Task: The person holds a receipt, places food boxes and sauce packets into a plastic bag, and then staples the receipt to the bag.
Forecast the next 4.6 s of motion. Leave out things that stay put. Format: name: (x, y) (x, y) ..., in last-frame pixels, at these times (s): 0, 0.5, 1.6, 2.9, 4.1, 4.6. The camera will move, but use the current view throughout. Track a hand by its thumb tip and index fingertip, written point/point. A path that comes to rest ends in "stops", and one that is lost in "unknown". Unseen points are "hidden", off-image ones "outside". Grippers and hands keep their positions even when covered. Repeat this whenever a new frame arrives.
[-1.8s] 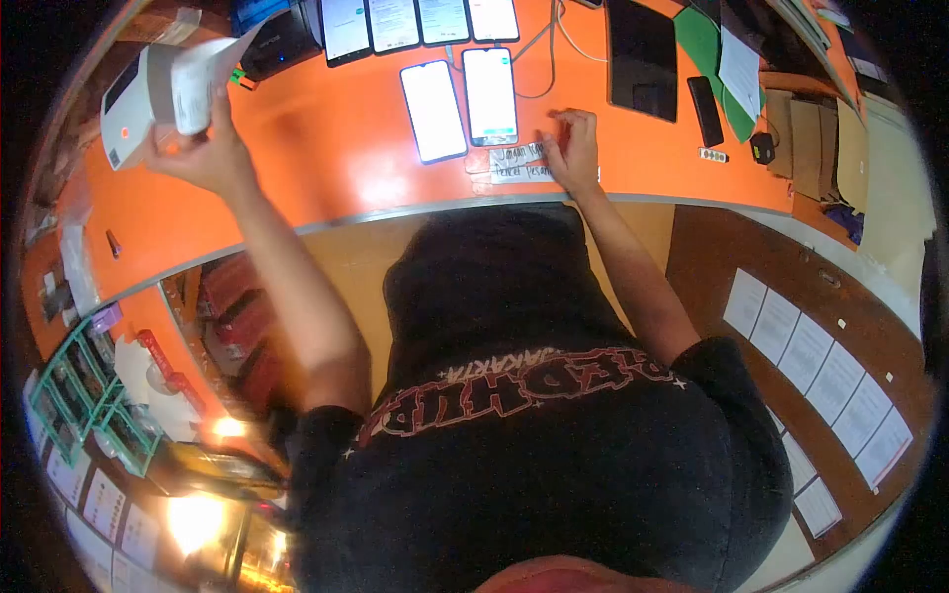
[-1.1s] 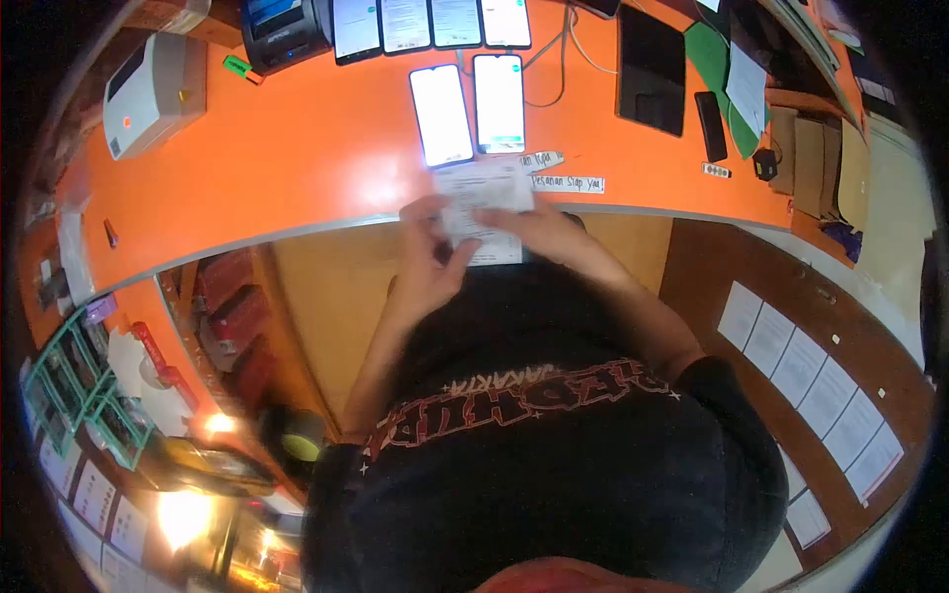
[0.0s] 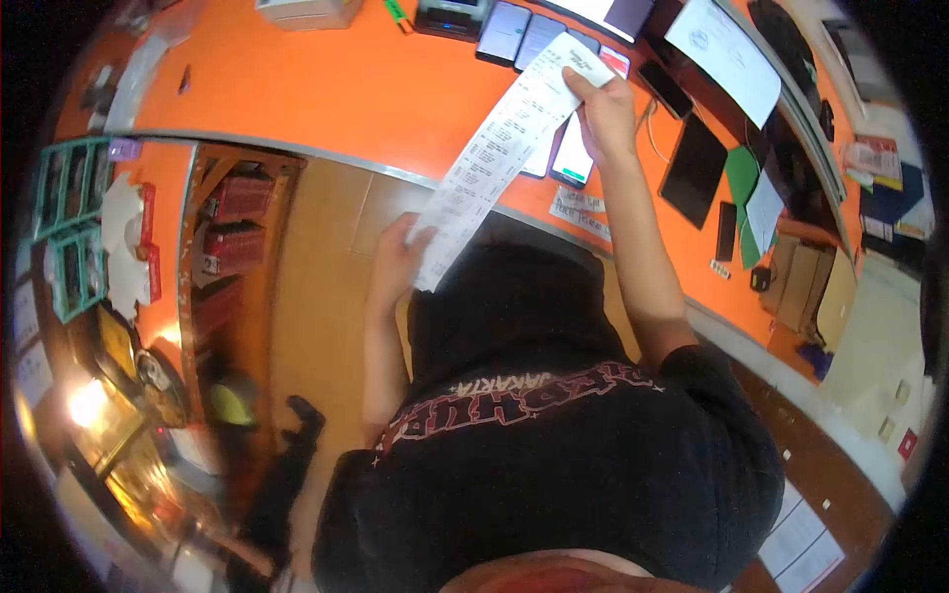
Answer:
long printed receipt: (501, 151) (411, 149) (354, 335) (332, 581) (124, 509) (122, 498)
left hand: (433, 231)/(434, 223) (397, 286)/(395, 277) (410, 395)/(409, 381) outside/(332, 590) (109, 521)/(108, 516) (108, 512)/(105, 518)
right hand: (568, 69)/(569, 56) (432, 3)/outside (223, 182)/(206, 198) (384, 428)/(383, 421) (235, 388)/(241, 381) (257, 390)/(262, 382)

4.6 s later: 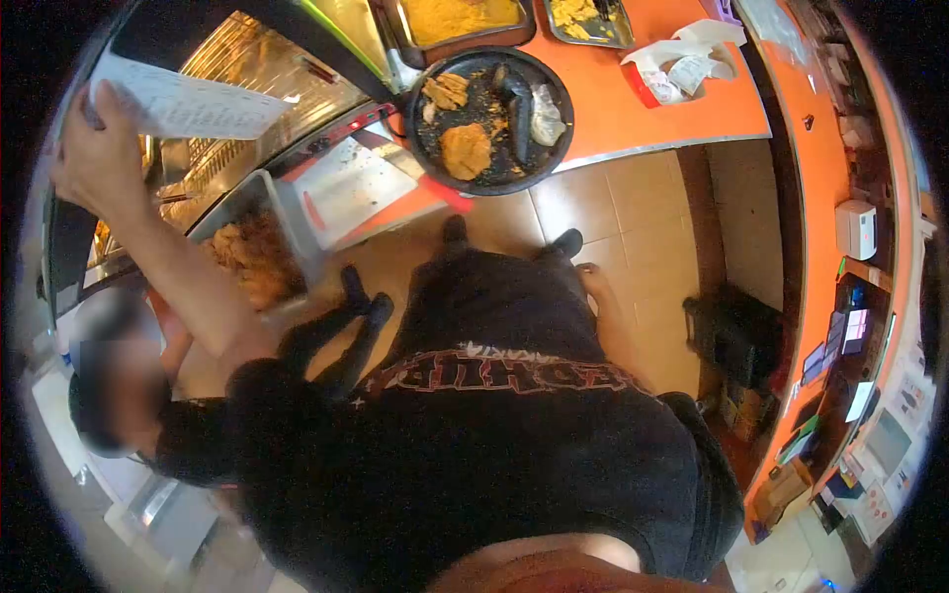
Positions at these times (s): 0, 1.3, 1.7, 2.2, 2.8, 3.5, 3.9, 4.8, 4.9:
short printed receipt: (691, 71) (771, 89) (757, 84) (746, 88) (731, 92) stops
white food box with red logo: (658, 74) (670, 77) (668, 78) (668, 78) (668, 78) (661, 71) (656, 56) (649, 58) (649, 58)
right hand: (574, 268)/(575, 265) (743, 102)/(749, 94) (747, 105)/(750, 91) (748, 107)/(745, 86) stops

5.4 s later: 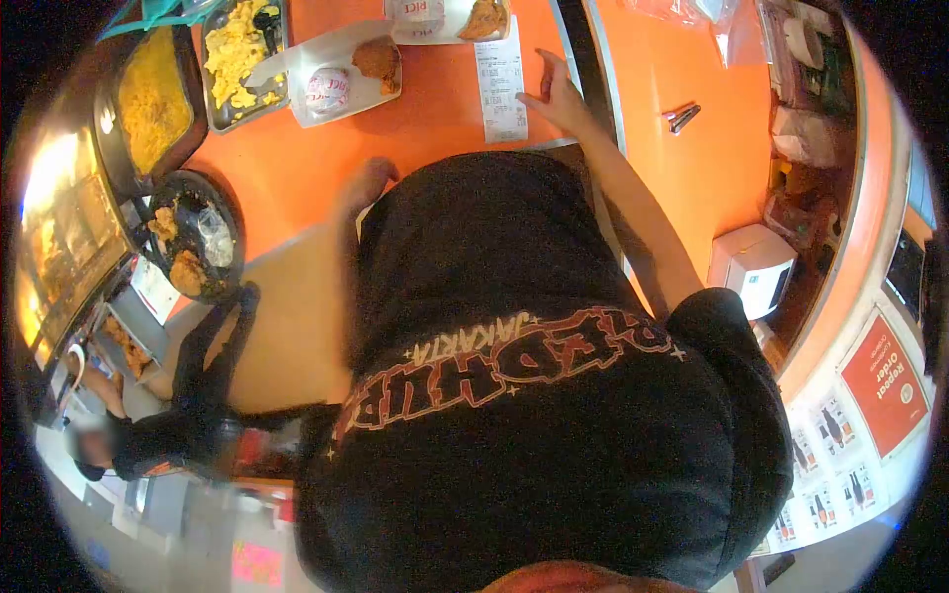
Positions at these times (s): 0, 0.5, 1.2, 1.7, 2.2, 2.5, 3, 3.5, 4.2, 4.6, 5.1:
left hand: (390, 172)/(399, 176) (393, 170)/(399, 173) (396, 180)/(398, 181) (400, 170)/(401, 182) (397, 172)/(404, 175) (395, 170)/(400, 176) (396, 164)/(397, 171) (396, 165)/(398, 173) (398, 166)/(400, 175) (396, 169)/(395, 174) (316, 245)/(333, 240)
right hand: (520, 98)/(542, 51) (519, 99)/(542, 51) (521, 95)/(538, 56) (521, 96)/(535, 54) (521, 93)/(533, 53) (520, 96)/(535, 56) (521, 94)/(536, 54) (520, 95)/(534, 55) (521, 93)/(535, 52) (521, 95)/(535, 53) outside

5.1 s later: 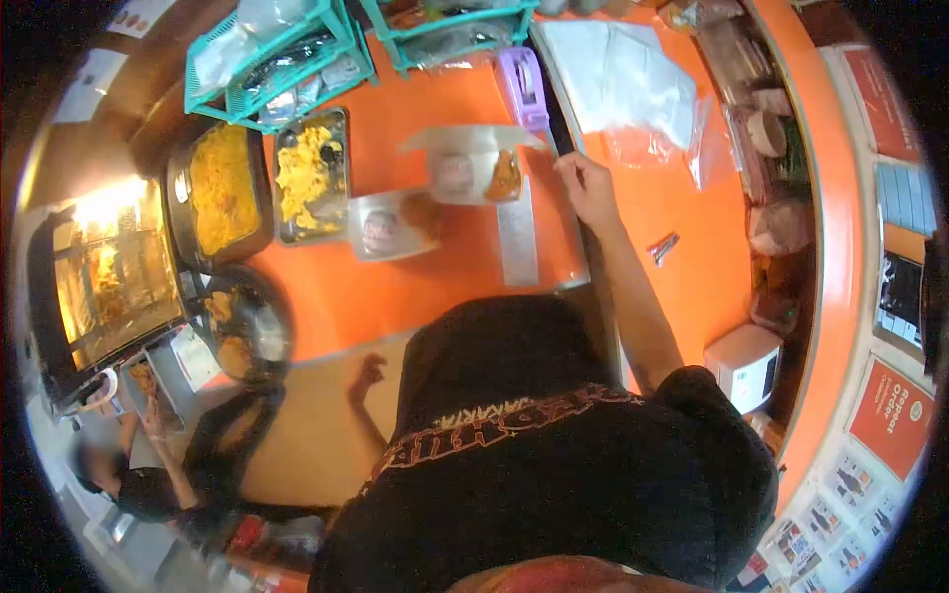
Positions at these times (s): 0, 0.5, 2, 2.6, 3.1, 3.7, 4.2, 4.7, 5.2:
white food box with red logo: (394, 225) (394, 225) (394, 225) (394, 225) (394, 225) (406, 261) (419, 258) (426, 269) (434, 268)
small sauce packet: hidden outside (463, 194) (460, 198) (460, 198) (460, 198) (460, 198) hidden hidden
small sauce packet: hidden outside (470, 190) (399, 237) (389, 251) hidden hidden hidden hidden
left hand: (360, 360)/(375, 359) (396, 368)/(403, 368) (399, 370)/(403, 365) (412, 369)/(416, 365) (385, 353)/(386, 352) (361, 265)/(353, 264) (381, 297)/(379, 286) (377, 301)/(391, 288) (401, 295)/(402, 289)
right hand: (558, 164)/(557, 166) outside (471, 173)/(464, 169) (396, 244)/(394, 238) (396, 241)/(395, 230) (432, 290)/(412, 282) (467, 243)/(459, 230) (446, 245)/(444, 247) (449, 256)/(439, 247)

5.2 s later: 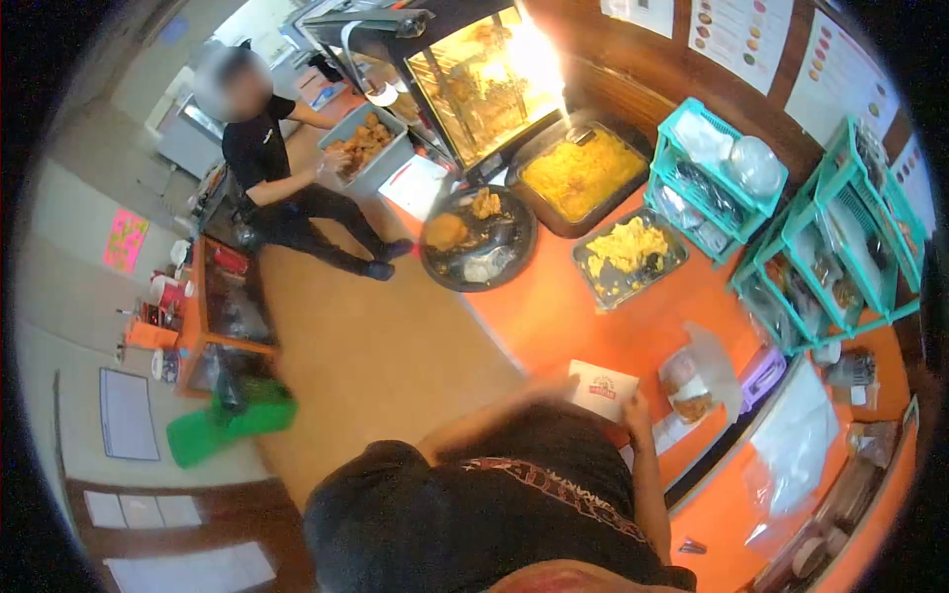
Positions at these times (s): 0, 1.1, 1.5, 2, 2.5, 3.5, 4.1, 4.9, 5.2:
white food box with red logo: (694, 380) (694, 380) (694, 380) (694, 380) (694, 380) (681, 372) (668, 371) stops
left hand: (576, 375)/(577, 373) (577, 389)/(599, 381) (560, 394)/(585, 384) (574, 384)/(578, 355) (573, 388)/(585, 377) (662, 359)/(669, 341) (645, 353)/(654, 335) (645, 348)/(649, 334) (645, 372)/(671, 352)
right hand: (621, 398)/(622, 387) (612, 404)/(607, 375) (595, 421)/(600, 385) (599, 412)/(600, 382) (601, 401)/(623, 372) (705, 394)/(700, 387) (690, 387)/(686, 390) (692, 376)/(702, 371) (668, 397)/(678, 365)

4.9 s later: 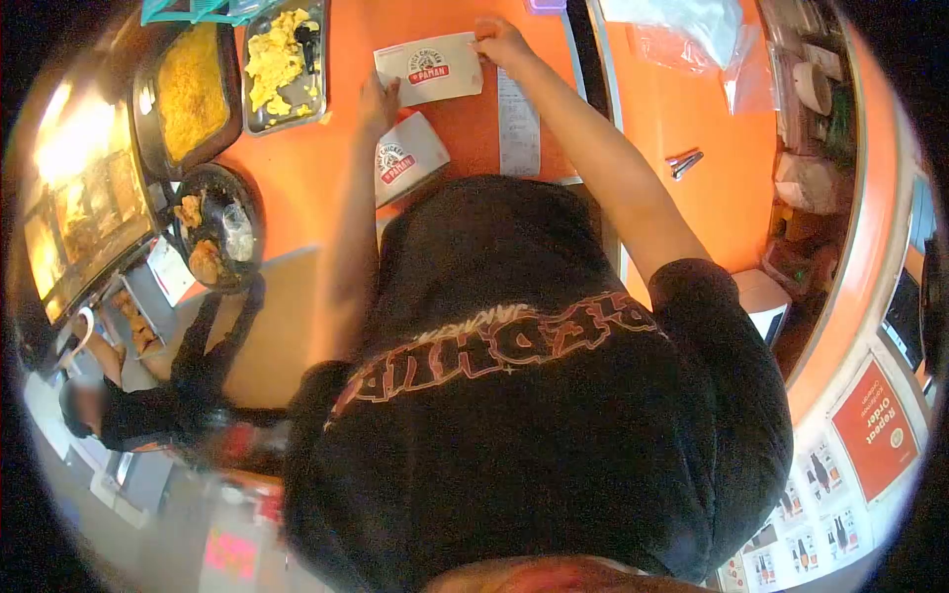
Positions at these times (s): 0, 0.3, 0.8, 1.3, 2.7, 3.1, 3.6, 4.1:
white food box with red logo: (403, 157) (403, 157) (403, 157) (403, 157) (379, 139) (403, 78) (388, 51) (388, 51)
white food box with red logo: (429, 68) (427, 71) (418, 69) (418, 68) (393, 77) hidden hidden hidden
left hand: (396, 80)/(384, 68) (413, 99)/(403, 59) (391, 101)/(407, 67) (405, 106)/(409, 68) (391, 168)/(362, 128) (413, 112)/(407, 59) (425, 105)/(422, 89) (398, 171)/(396, 165)
right hand: (462, 41)/(468, 24) (470, 80)/(433, 52) (459, 87)/(418, 66) (453, 91)/(428, 49) (427, 103)/(399, 77) (526, 88)/(535, 60) (690, 32)/(699, 18) (683, 71)/(684, 56)

